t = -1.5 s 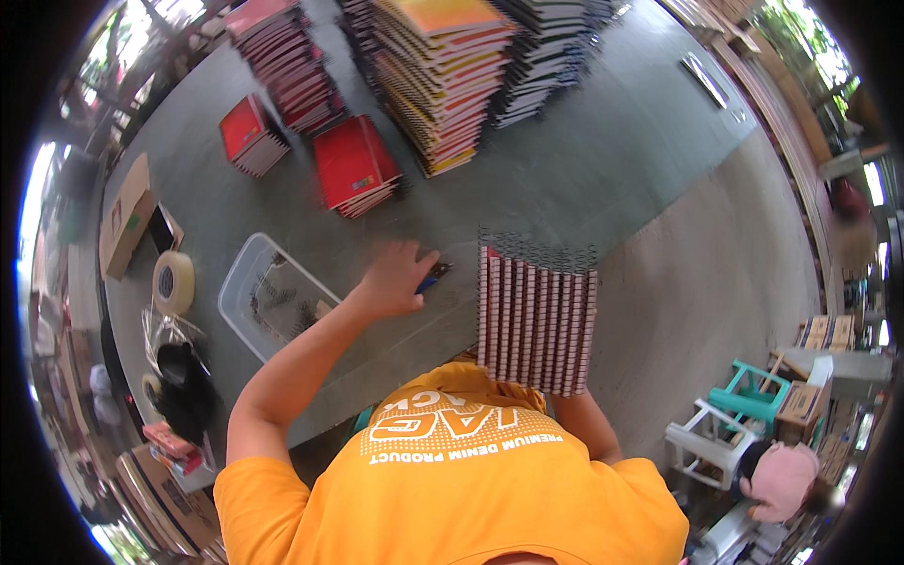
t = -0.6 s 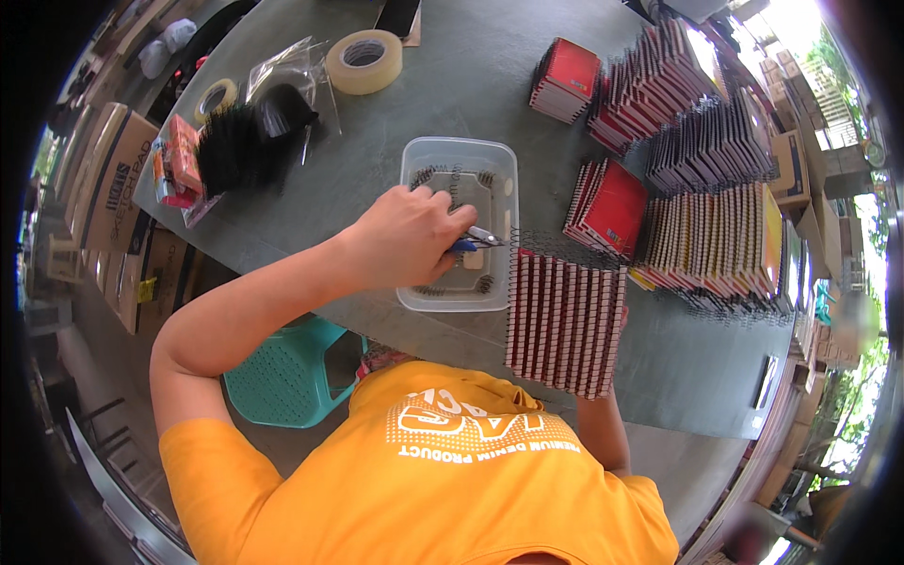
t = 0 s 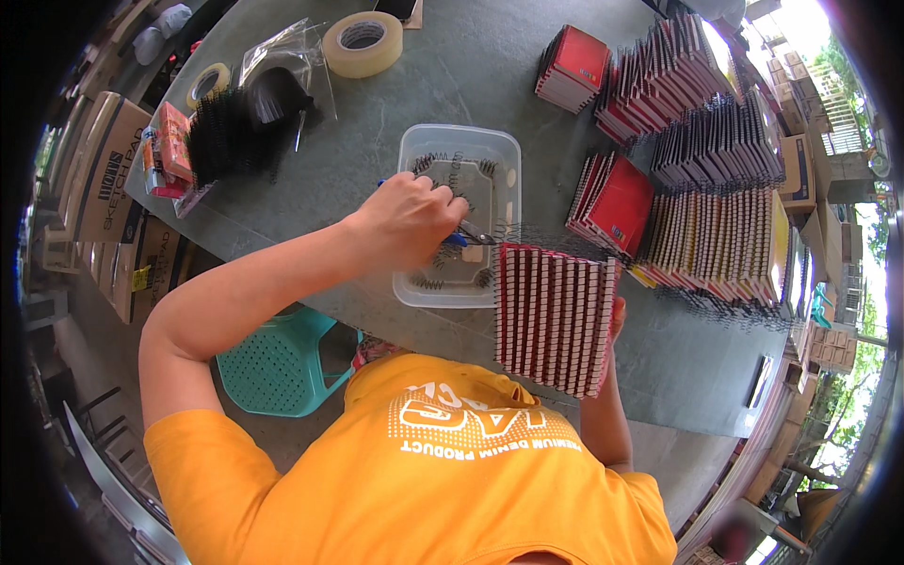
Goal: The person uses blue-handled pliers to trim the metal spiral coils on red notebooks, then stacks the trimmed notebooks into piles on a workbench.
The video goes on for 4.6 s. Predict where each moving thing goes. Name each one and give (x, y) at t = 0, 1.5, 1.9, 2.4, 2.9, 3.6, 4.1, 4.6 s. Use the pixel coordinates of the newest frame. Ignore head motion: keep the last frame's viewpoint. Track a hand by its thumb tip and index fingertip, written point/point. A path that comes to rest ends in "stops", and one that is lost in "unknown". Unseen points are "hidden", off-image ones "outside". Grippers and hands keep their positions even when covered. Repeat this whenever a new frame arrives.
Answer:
blue-handled pliers: (458, 234) (462, 237) (455, 238) (464, 243) (459, 239) (466, 232) (476, 249) (480, 248)
left hand: (425, 242)/(440, 216) (427, 247)/(452, 217) (420, 248)/(439, 223) (427, 246)/(443, 229) (426, 247)/(437, 226) (428, 245)/(454, 216) (437, 257)/(460, 231) (445, 254)/(465, 230)
right hand: (621, 301)/(576, 279) (607, 298)/(557, 282) (599, 301)/(552, 284) stops

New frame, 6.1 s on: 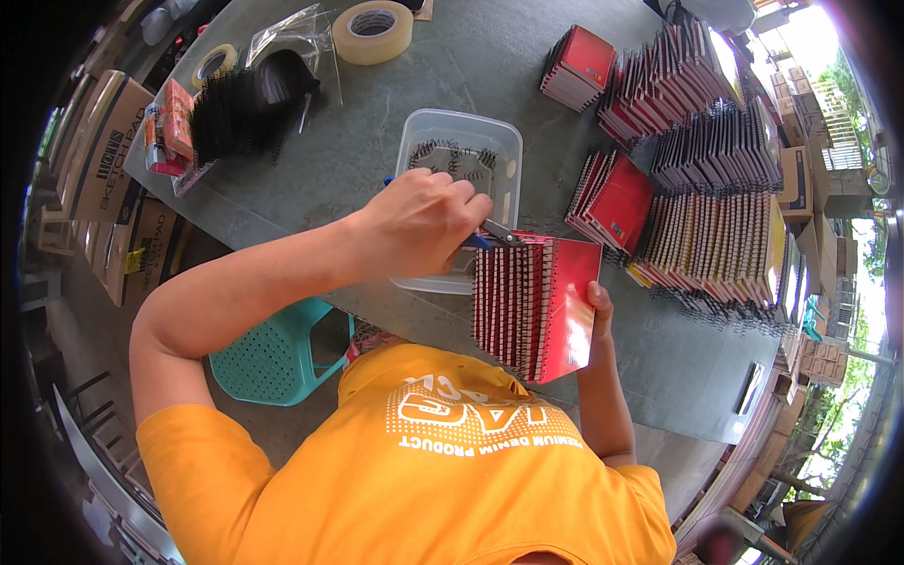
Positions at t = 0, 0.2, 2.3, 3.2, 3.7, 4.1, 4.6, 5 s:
blue-handled pliers: (480, 234) (484, 221) (596, 381) (585, 403) (594, 387) (592, 398) (598, 406) (589, 419)
bundle of red spiral notebooks: (535, 305) (535, 306) hidden hidden hidden hidden (564, 427) (563, 426)
left hand: (447, 243)/(462, 218) (448, 234)/(478, 202) (597, 397)/(575, 375) (609, 404)/(570, 408) (597, 405)/(577, 377) (605, 411)/(571, 397) (609, 421)/(575, 402) (612, 422)/(572, 422)

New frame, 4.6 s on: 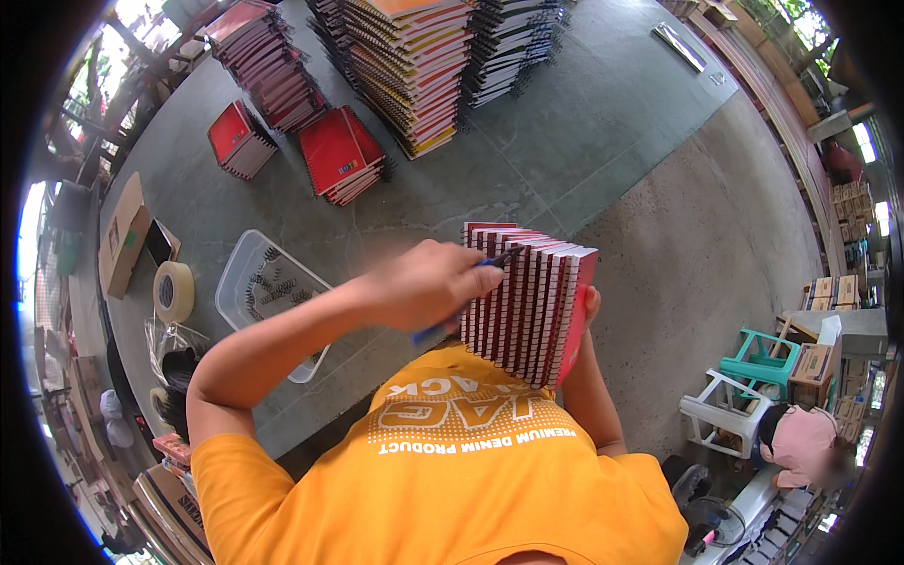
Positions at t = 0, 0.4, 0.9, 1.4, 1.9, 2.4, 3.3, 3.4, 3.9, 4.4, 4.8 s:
blue-handled pliers: (480, 273) (476, 296) (481, 298) (482, 293) (482, 292) (496, 261) hidden hidden hidden (412, 294) (412, 294)
bundle of red spiral notebooks: (525, 302) (525, 303) (524, 301) (525, 300) (525, 295) (527, 290) (434, 260) (429, 271) (441, 310) (226, 264) (168, 120)
left hand: (497, 272)/(470, 292) (493, 271)/(473, 313) (499, 263)/(488, 309) (501, 266)/(483, 308) (502, 262)/(491, 303) (513, 271)/(490, 252) (352, 191)/(386, 190) (422, 225)/(441, 233) (427, 312)/(444, 267) (237, 309)/(267, 261) (166, 131)/(189, 119)
right hand: (593, 288)/(540, 266) (586, 288)/(533, 266) (584, 284)/(531, 265) (585, 283)/(527, 265) (577, 279)/(526, 262) (580, 272)/(528, 258) (414, 190)/(402, 195) (403, 194)/(393, 199) (422, 195)/(411, 209) (354, 173)/(323, 215) (186, 83)/(186, 105)

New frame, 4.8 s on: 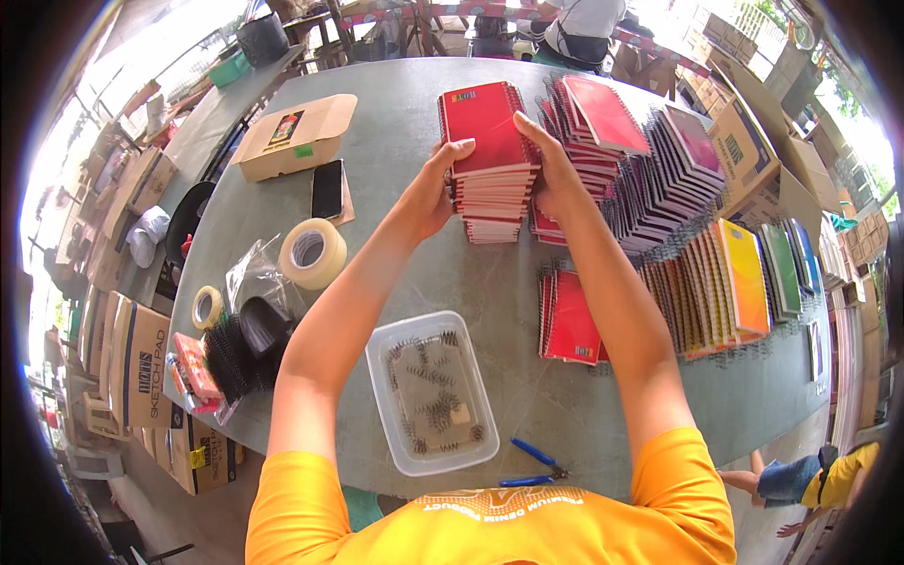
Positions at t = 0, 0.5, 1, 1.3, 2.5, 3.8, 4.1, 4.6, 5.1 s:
blue-handled pliers: (538, 465) (538, 465) (538, 465) (538, 465) (538, 465) (538, 465) (538, 465) (475, 454) (410, 384)
bundle of red spiral notebooks: (489, 144) (499, 159) (500, 157) (501, 154) (501, 165) stops
bundle of red spiral notebooks: (569, 318) (569, 318) (569, 318) (569, 318) (618, 498) (619, 533) (635, 516) (613, 448) (558, 434)
left hand: (466, 142)/(484, 145) (448, 124)/(485, 129) (467, 117)/(470, 119) (475, 111)/(473, 121) (632, 490)/(618, 442) (523, 436)/(546, 381) (512, 460)/(543, 427) (463, 474)/(471, 447) (422, 399)/(405, 384)
right hand: (519, 117)/(494, 130) (531, 138)/(510, 142) (536, 137)/(535, 133) (540, 131)/(535, 136) (636, 505)/(646, 469) (626, 527)/(621, 501) (634, 536)/(633, 500) (642, 439)/(606, 416) (612, 403)/(568, 396)

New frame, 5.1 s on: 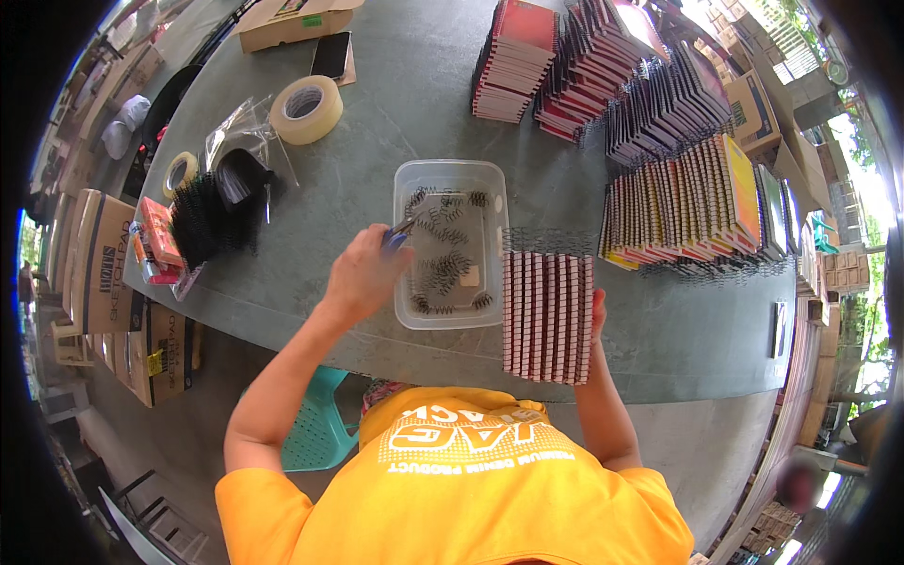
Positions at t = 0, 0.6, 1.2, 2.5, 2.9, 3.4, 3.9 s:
blue-handled pliers: (395, 236) (447, 257) (434, 257) (446, 254) (447, 264) (445, 258) (456, 264)
left hand: (405, 258)/(387, 241) (418, 276)/(439, 233) (406, 273)/(420, 243) (416, 271)/(441, 232) (415, 277)/(432, 248) (411, 275)/(431, 243) (420, 282)/(437, 251)
right hand: (601, 292)/(555, 279) (592, 292)/(552, 280) (587, 288)/(548, 278) (585, 285)/(543, 277) (582, 285)/(539, 277) stops

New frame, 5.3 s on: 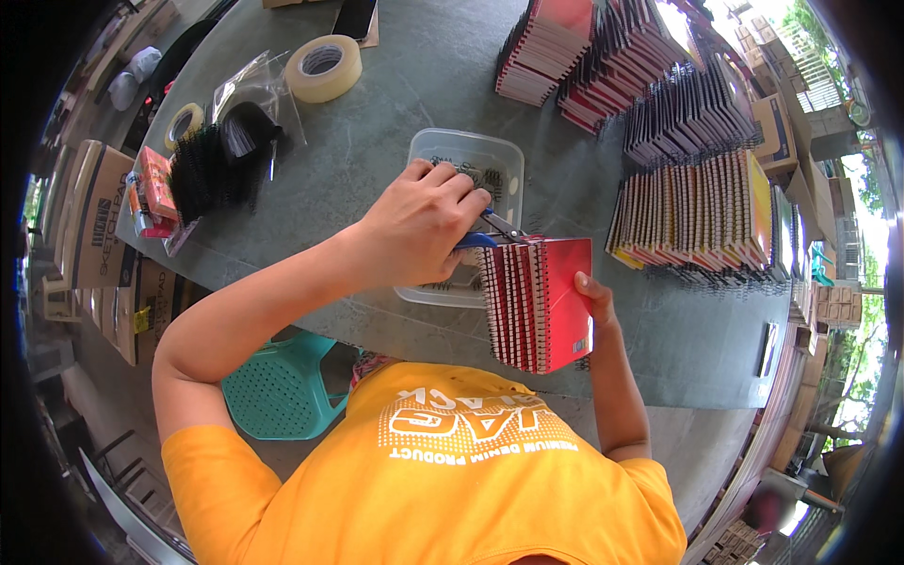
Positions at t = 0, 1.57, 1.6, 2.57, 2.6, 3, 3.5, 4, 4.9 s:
blue-handled pliers: (483, 232) (462, 291) (459, 288) (476, 294) (476, 294) (475, 286) (478, 290) (486, 271) (498, 300)
bundle of red spiral notebooks: (537, 304) (560, 314) (560, 315) (551, 312) (550, 311) (550, 306) (550, 305) (544, 303) (540, 304)
left hand: (449, 243)/(478, 205) (471, 290)/(478, 297) (471, 290)/(476, 294) (499, 275)/(483, 313) (499, 274)/(484, 314) (499, 292)/(475, 305) (503, 282)/(477, 312) (508, 289)/(471, 285) (513, 279)/(496, 315)
right hand: (578, 277)/(539, 269) (614, 293)/(577, 267) (614, 293)/(577, 267) (615, 296)/(578, 268) (615, 296)/(579, 268) (605, 291)/(567, 270) (602, 301)/(555, 270) (595, 296)/(547, 268) (590, 296)/(541, 269)

